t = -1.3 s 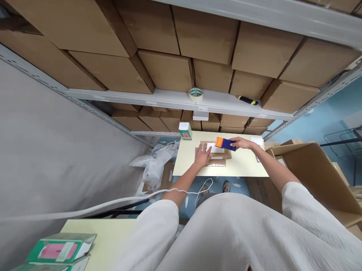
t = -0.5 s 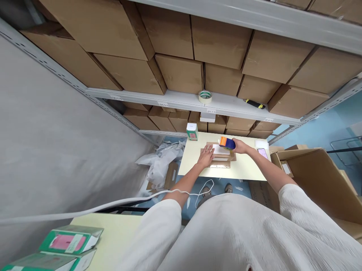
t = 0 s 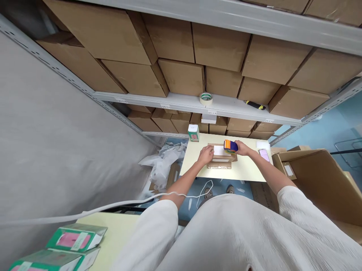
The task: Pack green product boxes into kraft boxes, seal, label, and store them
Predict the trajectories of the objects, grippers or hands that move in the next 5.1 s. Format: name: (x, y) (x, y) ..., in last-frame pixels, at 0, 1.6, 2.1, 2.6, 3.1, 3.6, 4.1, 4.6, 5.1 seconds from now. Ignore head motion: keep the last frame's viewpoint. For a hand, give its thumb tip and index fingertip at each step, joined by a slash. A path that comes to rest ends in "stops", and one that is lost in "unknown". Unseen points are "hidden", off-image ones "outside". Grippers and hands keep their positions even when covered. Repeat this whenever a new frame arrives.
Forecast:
blue and orange tape dispenser: (231, 146) (226, 147) (223, 147) (223, 146) (224, 146) (225, 146) (225, 146) (233, 148) (255, 151)
left hand: (213, 152)/(215, 148) (217, 147)/(212, 142) (211, 146)/(205, 142) (203, 148)/(197, 143) (203, 152)/(197, 149) (209, 152)/(205, 149) (216, 156)/(215, 140) (215, 158)/(216, 143) (214, 158)/(215, 143)
right hand: (232, 153)/(234, 147) (231, 153)/(230, 148) (231, 153)/(227, 147) (232, 151)/(228, 146) (232, 150)/(229, 146) (232, 150)/(229, 145) (231, 150)/(229, 145) (241, 151)/(239, 147) (262, 155)/(260, 151)

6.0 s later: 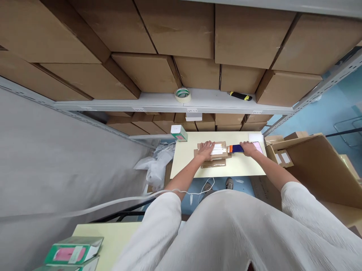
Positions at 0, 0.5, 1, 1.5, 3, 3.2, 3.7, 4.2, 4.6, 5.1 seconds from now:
blue and orange tape dispenser: (236, 149) (231, 148) (230, 148) (236, 148) (242, 147) (244, 147) (242, 150) stops
small kraft box with white labels: (215, 153) (214, 153) (215, 153) (215, 153) (215, 153) (216, 153) (214, 153) (212, 153) (211, 143) (211, 150)
left hand: (211, 161)/(216, 144) (211, 161)/(217, 144) (211, 161)/(217, 144) (210, 160)/(216, 144) (211, 161)/(216, 143) (210, 161)/(215, 144) (212, 159)/(213, 145) (204, 150)/(198, 140) (200, 144)/(199, 137) (200, 158)/(199, 156)
right hand: (244, 152)/(240, 146) (237, 151)/(234, 145) (235, 148)/(232, 145) (242, 149)/(239, 144) (244, 146)/(244, 149) (244, 150)/(246, 150) (240, 155)/(242, 153) (220, 147)/(224, 140) (222, 144)/(225, 137) (222, 155)/(224, 154)

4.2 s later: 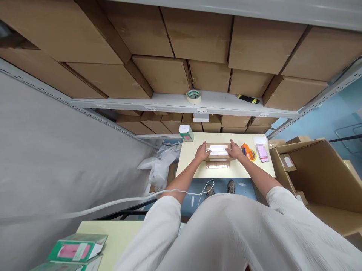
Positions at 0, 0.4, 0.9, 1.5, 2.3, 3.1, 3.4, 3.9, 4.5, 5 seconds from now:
small kraft box with white labels: (218, 154) (219, 143) (218, 150) (218, 145) (217, 149) (217, 150) (217, 149) (219, 148) (218, 147) (222, 145)
left hand: (210, 150)/(205, 141) (208, 144)/(206, 137) (207, 158)/(206, 155) (208, 154)/(207, 147) (208, 150)/(209, 149) (208, 164)/(209, 148) (210, 162)/(210, 144) (210, 160)/(210, 144) (209, 163)/(209, 152) (216, 211)/(209, 200)
right hand: (226, 148)/(230, 141) (229, 144)/(231, 138) (228, 156)/(230, 155) (226, 149)/(228, 147) (228, 149)/(225, 148) (228, 159)/(225, 141) (226, 158)/(223, 143) (228, 157)/(226, 143) (230, 157)/(227, 149) (228, 191)/(221, 185)

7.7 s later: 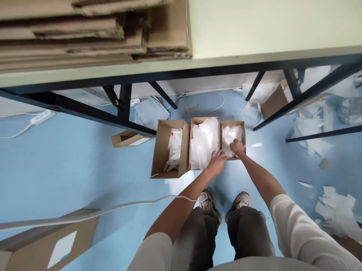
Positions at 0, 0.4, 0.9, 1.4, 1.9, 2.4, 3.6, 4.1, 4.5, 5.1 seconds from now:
bunch of white padding scraps: (231, 139) (241, 139) outside hidden hidden hidden hidden hidden hidden hidden
left hand: (223, 162)/(228, 160) (232, 161)/(238, 154) outside unknown
right hand: (232, 144)/(232, 143) (244, 139)/(244, 140) outside unknown

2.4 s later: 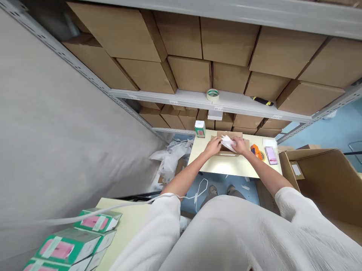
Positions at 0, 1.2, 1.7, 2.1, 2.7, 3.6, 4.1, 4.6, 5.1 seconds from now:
green product box: (200, 129) (199, 128) (198, 130) (198, 131) (212, 124) (228, 144) stops
left hand: (220, 144)/(224, 142) (199, 132)/(202, 125) (199, 134)/(201, 124) (194, 134)/(197, 128) (205, 129)/(206, 118) (218, 145)/(220, 139) (213, 141)/(211, 132) (212, 151)/(218, 140) (218, 152)/(217, 142)
right hand: (232, 145)/(231, 141) (213, 132)/(210, 131) (206, 130)/(204, 129) (204, 131)/(202, 129) (219, 133)/(219, 120) (237, 147)/(235, 141) (247, 141)/(247, 137) (243, 144)/(242, 137) (241, 145)/(241, 137)

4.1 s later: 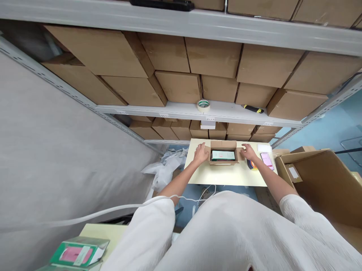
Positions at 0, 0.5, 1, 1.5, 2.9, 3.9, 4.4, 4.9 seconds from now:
blue and orange tape dispenser: (252, 163) (252, 163) (252, 163) (252, 163) (252, 159) (227, 146) stops
left hand: (207, 152)/(205, 143) (207, 163)/(213, 150) (213, 164)/(212, 153) (213, 156)/(209, 149) (219, 159)/(222, 154) (216, 158)/(221, 154) (216, 158)/(222, 154) (220, 145)/(218, 143)
right hand: (242, 150)/(241, 145) (238, 153)/(237, 146) (236, 154)/(235, 145) (235, 153)/(235, 152) (249, 164)/(250, 161) (232, 146)/(230, 144) (230, 153)/(231, 147) unknown

